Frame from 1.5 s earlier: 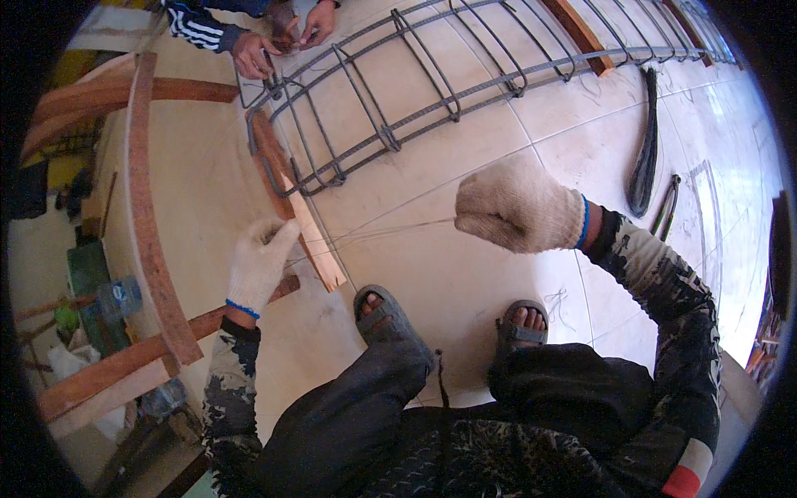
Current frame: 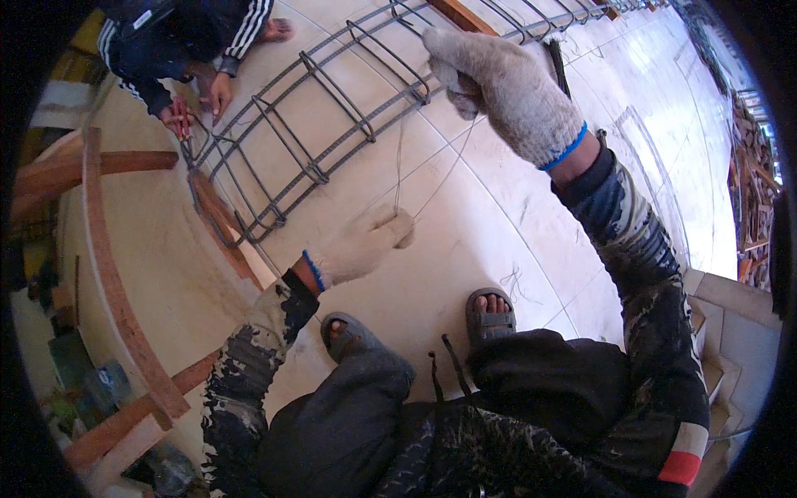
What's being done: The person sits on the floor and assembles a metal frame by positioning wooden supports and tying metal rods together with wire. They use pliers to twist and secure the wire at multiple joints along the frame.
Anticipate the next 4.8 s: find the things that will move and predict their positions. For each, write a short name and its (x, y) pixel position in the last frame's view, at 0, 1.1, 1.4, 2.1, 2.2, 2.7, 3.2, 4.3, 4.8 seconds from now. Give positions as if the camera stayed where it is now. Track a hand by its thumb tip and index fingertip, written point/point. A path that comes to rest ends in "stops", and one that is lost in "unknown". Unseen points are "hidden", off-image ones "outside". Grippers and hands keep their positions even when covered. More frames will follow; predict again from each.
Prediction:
thin tie wire: (400, 168) (382, 268) (370, 299) (401, 248) (380, 244) (334, 253) (309, 245) (288, 237) (279, 232)
left hand: (404, 216)/(401, 244) (355, 285)/(356, 299) (334, 284)/(329, 294) (372, 250)/(369, 256) (364, 243)/(362, 254) (284, 218)/(265, 210) (287, 227)/(274, 225) (271, 219)/(271, 220) (275, 225)/(272, 226)
right hand: (438, 48)/(439, 77) (410, 253)/(408, 249) (423, 292)/(418, 294) (398, 256)/(399, 237) (398, 263)/(403, 256) (344, 264)/(346, 280) (311, 255)/(314, 272) (287, 239)/(285, 246) (281, 239)/(284, 237)

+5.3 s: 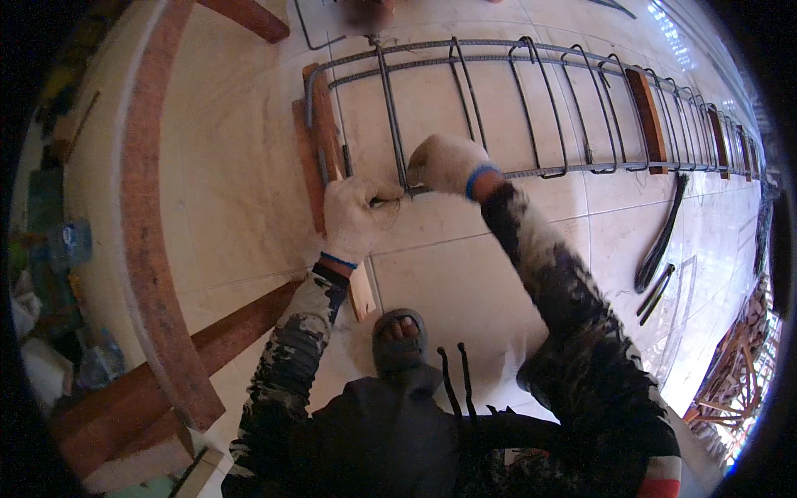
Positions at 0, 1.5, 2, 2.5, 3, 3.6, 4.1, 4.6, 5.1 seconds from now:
thin tie wire: (406, 193) (409, 196) (405, 198) (403, 209) (402, 202) (400, 195) (404, 206) (420, 222) (408, 208)
left hand: (403, 199)/(392, 195) (405, 194)/(396, 186) (398, 203)/(399, 191) (397, 190)/(393, 186) (396, 186)/(394, 184) (395, 182)/(391, 181) (390, 204)/(393, 195) (416, 246)/(420, 232) (391, 205)/(389, 196)
right hand: (411, 180)/(413, 175) (419, 222)/(411, 202) (412, 202)/(410, 201) (407, 161)/(407, 182) (402, 205)/(394, 213) (405, 197)/(390, 212) (411, 202)/(412, 198) (401, 173)/(406, 167) (420, 215)/(406, 230)

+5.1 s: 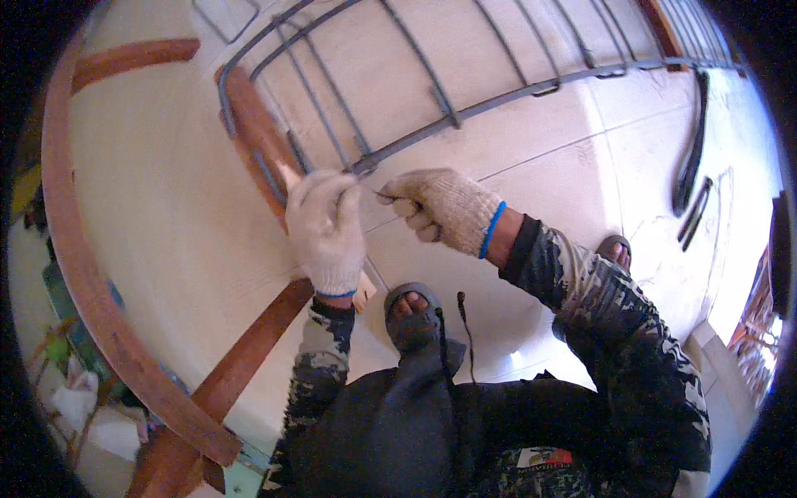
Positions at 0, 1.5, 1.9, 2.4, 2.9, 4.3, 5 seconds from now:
thin tie wire: (369, 186) (372, 185) (372, 185) (372, 185) (362, 185) (360, 178) (356, 197)
green-handled pliers: (696, 210) (711, 190) (490, 224) (446, 251) (417, 245) (396, 238) (387, 260)
left hand: (351, 186)/(346, 177) (367, 238)/(367, 223) (499, 374)/(523, 338) (362, 172)/(382, 185) (350, 191)/(361, 204) (352, 205)/(364, 227) (350, 222)/(414, 238)
right hand: (388, 188)/(379, 208) (700, 277)/(683, 202) (518, 314)/(475, 261) (469, 305)/(436, 271) (436, 280)/(401, 260) (378, 260)/(379, 247) (400, 269)/(360, 277)

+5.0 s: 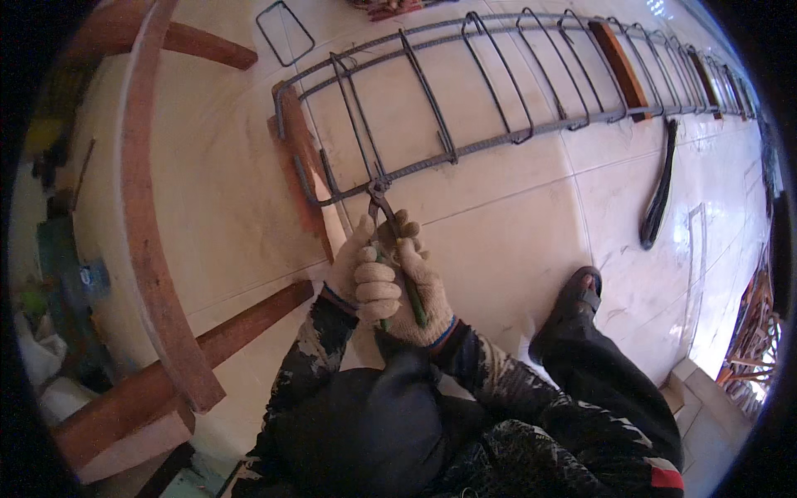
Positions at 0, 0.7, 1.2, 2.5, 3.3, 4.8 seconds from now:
green-handled pliers: (391, 243) (387, 242) (375, 254) (386, 248) (375, 236) (604, 227)
left hand: (367, 210)/(415, 225) (386, 229)/(408, 242) (387, 224)/(394, 242) (374, 229)/(382, 235) (401, 244)/(395, 252) (556, 243)/(541, 224)
right hand: (402, 244)/(371, 247) (407, 252)/(384, 256) (360, 283)/(356, 289) (383, 277)/(367, 279) (359, 294)/(355, 277) (633, 233)/(632, 235)

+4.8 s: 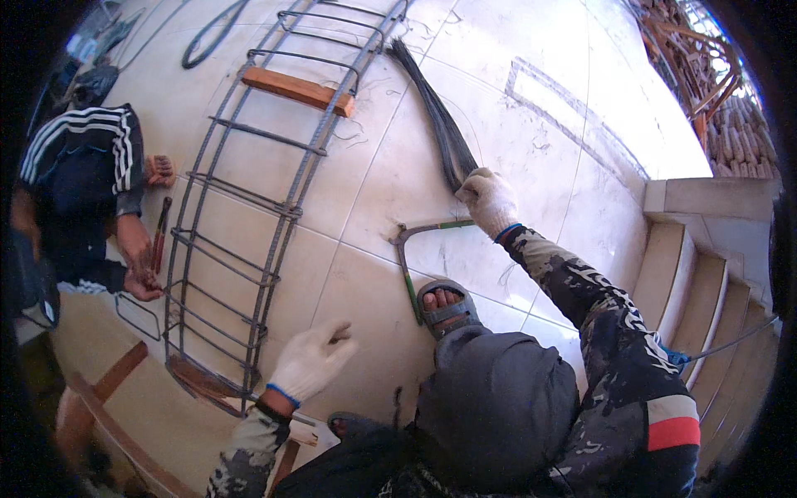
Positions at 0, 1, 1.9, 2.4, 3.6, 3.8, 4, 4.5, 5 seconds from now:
thin tie wire: hidden (483, 143) hidden hidden hidden (325, 344) (326, 346) (335, 339) (280, 327)
left hand: (352, 343)/(344, 325) (491, 220)/(480, 179) (178, 312)/(205, 307) (242, 358)/(263, 355) (294, 365)/(309, 371) (309, 364)/(323, 370) (300, 364)/(309, 364) (311, 393)/(316, 384) (293, 335)/(315, 337)
right hand: (461, 193)/(465, 193) (501, 164)/(501, 163) (315, 363)/(294, 347) (256, 336)/(218, 308) (324, 340)/(272, 331) (340, 323)/(324, 315) (355, 322)/(355, 316) (362, 298)/(364, 287) (262, 328)/(268, 306)

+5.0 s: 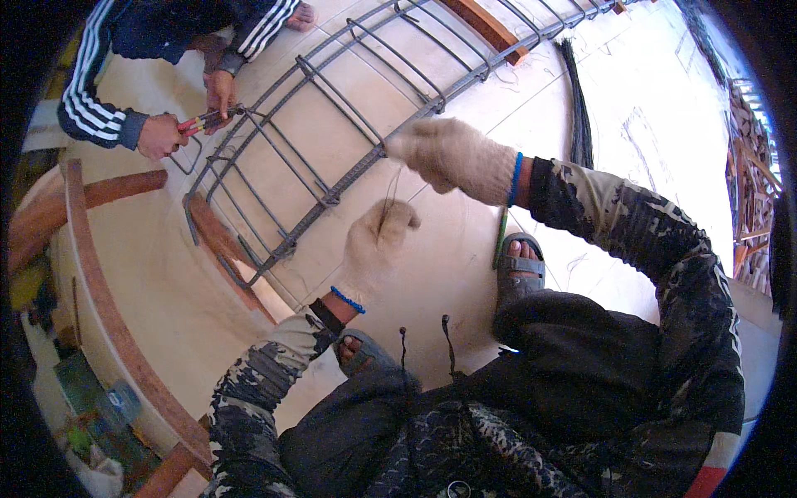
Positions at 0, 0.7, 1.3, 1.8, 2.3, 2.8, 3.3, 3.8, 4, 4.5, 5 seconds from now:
thin tie wire: (394, 187) (329, 314) (381, 259) (382, 253) (379, 251) (411, 275) (393, 272) (373, 268) (366, 267) (360, 275) (393, 238)
left hand: (400, 203)/(411, 221) (392, 224)/(392, 245) (361, 265)/(370, 284) (342, 257)/(346, 264) (349, 286)/(350, 286) (382, 272)/(390, 290) (363, 237)/(357, 241) (339, 200)/(321, 219) (345, 208)/(326, 220) (350, 239)/(334, 257) (282, 190)/(276, 208)
right hand: (389, 169)/(397, 158) (351, 241)/(323, 201) (409, 257)/(407, 249) (417, 251)/(410, 245) (416, 241)/(430, 231) (440, 291)/(441, 273) (446, 283)/(443, 276) (386, 308)/(379, 299) (395, 279)/(395, 281) (377, 292)/(373, 295) (403, 268)/(397, 269)

